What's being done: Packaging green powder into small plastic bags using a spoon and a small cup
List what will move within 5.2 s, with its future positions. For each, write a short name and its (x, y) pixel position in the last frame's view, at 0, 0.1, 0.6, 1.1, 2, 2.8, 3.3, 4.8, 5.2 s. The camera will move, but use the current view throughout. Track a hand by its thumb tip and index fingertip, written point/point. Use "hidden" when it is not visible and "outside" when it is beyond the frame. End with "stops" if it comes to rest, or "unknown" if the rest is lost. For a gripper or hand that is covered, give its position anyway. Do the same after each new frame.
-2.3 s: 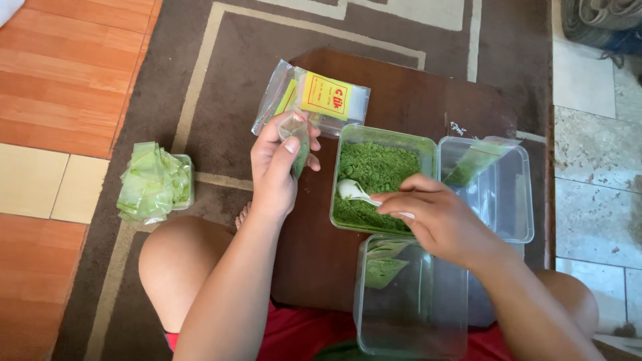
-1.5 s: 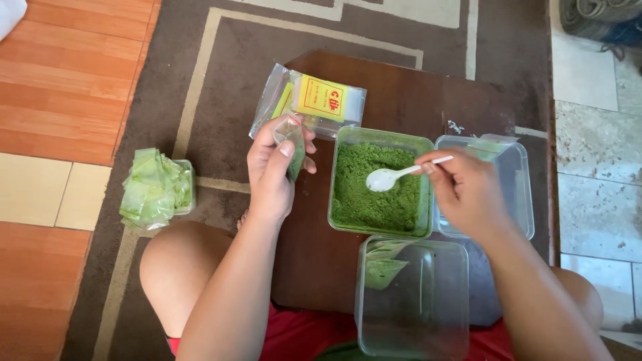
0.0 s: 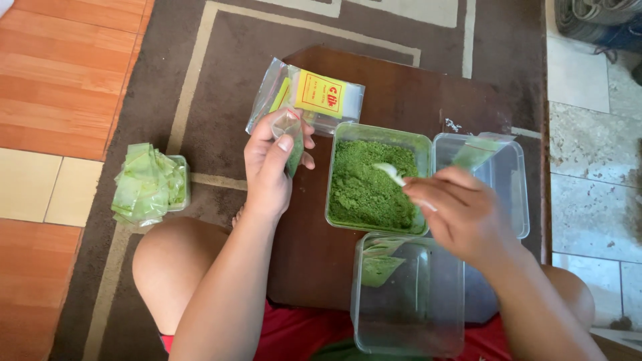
white plastic spoon: (399, 180) (416, 173) (416, 190) (376, 197) (430, 169) (460, 178) (396, 208) (441, 180) (460, 184)
small clear zip bag with green powder: (290, 140) (292, 141) (290, 142) (292, 142) (294, 140) (350, 172) (370, 184) (361, 180) (351, 170)
left hand: (288, 138)/(298, 112) (290, 139)/(299, 114) (289, 138)/(298, 114) (289, 138)/(298, 114) (295, 138)/(300, 115) (367, 193)/(356, 148) (383, 202)/(375, 158) (380, 200)/(373, 155) (366, 189)/(359, 144)
right hand: (419, 193)/(403, 191) (428, 190)/(416, 186) (428, 208)/(416, 204) (400, 192)/(388, 193) (449, 164)/(440, 162) (505, 167)/(493, 172) (425, 224)/(413, 214) (489, 176)/(477, 176) (505, 203)/(493, 191)

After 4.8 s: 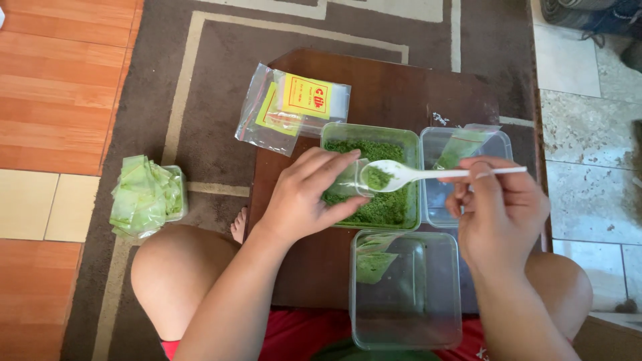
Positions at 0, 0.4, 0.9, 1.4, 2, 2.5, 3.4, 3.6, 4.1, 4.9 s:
white plastic spoon: (426, 174) (443, 177) (397, 177) (377, 201) (377, 176) (392, 159) (348, 164) (360, 174) (366, 164) (347, 149)
small clear zip bag with green powder: (347, 179) (335, 170) (303, 148) (305, 147) (304, 145) (304, 147) (301, 147) (301, 144) stops
left hand: (367, 198)/(357, 154) (352, 187)/(342, 144) (317, 159)/(304, 117) (319, 157)/(306, 117) (320, 158)/(305, 117) (320, 158)/(305, 118) (317, 156)/(301, 116) stops
right hand: (472, 168)/(460, 168) (487, 193)/(475, 183) (423, 176)/(409, 178) (399, 208)/(381, 208) (397, 186)/(378, 181) (405, 170)/(394, 168) (370, 170)/(355, 170) (376, 180)/(361, 181) (387, 165)/(375, 164) (368, 156)/(351, 151)

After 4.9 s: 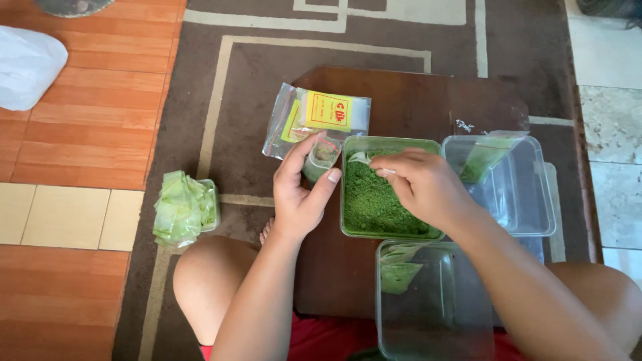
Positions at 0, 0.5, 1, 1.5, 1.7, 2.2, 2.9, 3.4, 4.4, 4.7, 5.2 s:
white plastic spoon: (368, 162) (402, 156) (411, 149) (411, 149) (410, 148) (410, 149) (375, 170) (391, 209) (380, 230) stops
right hand: (389, 169)/(373, 164) (417, 156)/(408, 155) (428, 141)/(420, 142) (424, 141)/(417, 142) (424, 139)/(417, 141) (421, 140)/(415, 142) (388, 178)/(378, 178) (421, 221)/(399, 227) (399, 241)/(389, 245) (398, 248)/(390, 253) (403, 245)/(383, 242)

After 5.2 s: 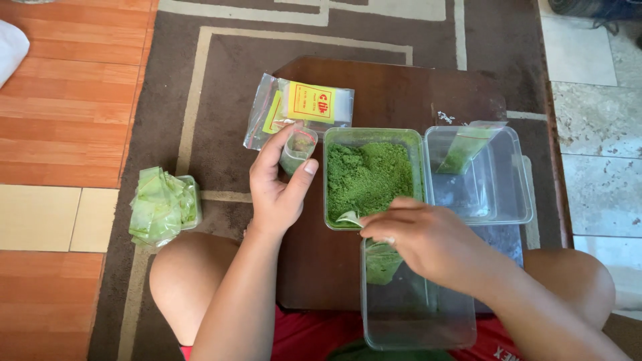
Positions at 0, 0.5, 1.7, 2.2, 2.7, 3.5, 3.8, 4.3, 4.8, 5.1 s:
white plastic spoon: (359, 223) (375, 201) (358, 160) (384, 147) (423, 148) (418, 169) (414, 185) (407, 198) (411, 195) (382, 202)
small clear zip bag with green powder: (298, 151) (298, 151) (295, 147) (296, 148) (297, 149) (297, 163) (301, 162) (306, 169) stops
left hand: (310, 160)/(297, 126) (312, 159)/(297, 124) (311, 158)/(295, 123) (312, 158)/(297, 123) (312, 157)/(296, 124) (312, 172)/(299, 138) (314, 172)/(302, 138) (316, 175)/(310, 143) (316, 180)/(312, 149) (315, 180)/(312, 151)
right hand: (385, 234)/(365, 232) (396, 194)/(382, 195) (377, 151)/(365, 152) (409, 139)/(401, 139) (443, 144)/(438, 145) (431, 173)/(427, 175) (440, 188)/(437, 187) (434, 195)/(431, 194) (437, 190)/(433, 187) (407, 199)/(402, 192)

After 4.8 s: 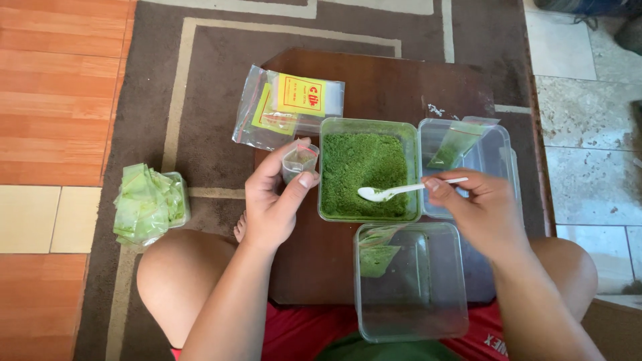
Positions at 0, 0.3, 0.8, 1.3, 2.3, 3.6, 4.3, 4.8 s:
white plastic spoon: (404, 189) (376, 196) (365, 163) (375, 151) (432, 160) (431, 173) (419, 158) (394, 161)
small clear zip bag with green powder: (299, 163) (299, 167) (295, 157) (298, 146) (321, 157) (268, 139) (334, 165) (327, 160)
left hand: (310, 175)/(305, 143) (309, 174)/(305, 145) (307, 166)/(300, 133) (307, 154)/(300, 127) (338, 173)/(317, 134) (260, 139)/(264, 112) (355, 181)/(337, 143) (346, 174)/(329, 140)
right hand: (430, 183)/(426, 181) (401, 193)/(396, 186) (388, 161)/(379, 157) (398, 154)/(387, 152) (472, 151)/(465, 153) (451, 171)/(444, 171) (461, 155)/(453, 152) (434, 174)/(417, 170)

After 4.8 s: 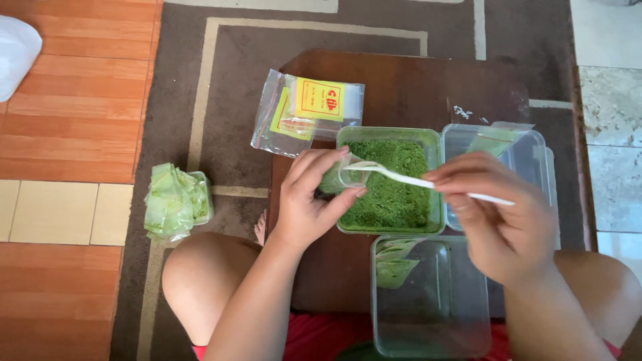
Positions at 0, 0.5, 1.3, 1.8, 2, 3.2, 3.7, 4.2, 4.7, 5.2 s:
white plastic spoon: (411, 180) (429, 198) (429, 174) (431, 183) (405, 204) (414, 174) (416, 177) (421, 173) (415, 175) (413, 178)
small clear zip bag with green powder: (343, 174) (304, 160) (356, 180) (304, 155) (274, 149) (280, 151) (282, 152) (278, 155) stops
left hand: (362, 189)/(345, 154) (310, 160)/(305, 134) (371, 193)/(358, 157) (314, 165)/(308, 135) (298, 157)/(274, 118) (309, 159)/(275, 119) (310, 159)/(277, 118) (287, 155)/(273, 118) stops
right hand: (454, 196)/(437, 191) (450, 196)/(442, 193) (468, 174)/(460, 169) (459, 191)/(449, 185) (429, 204)/(418, 198) (438, 204)/(417, 190) (443, 208)/(421, 195) (443, 200)/(424, 191) (436, 202)/(416, 197) (439, 200)/(413, 198)

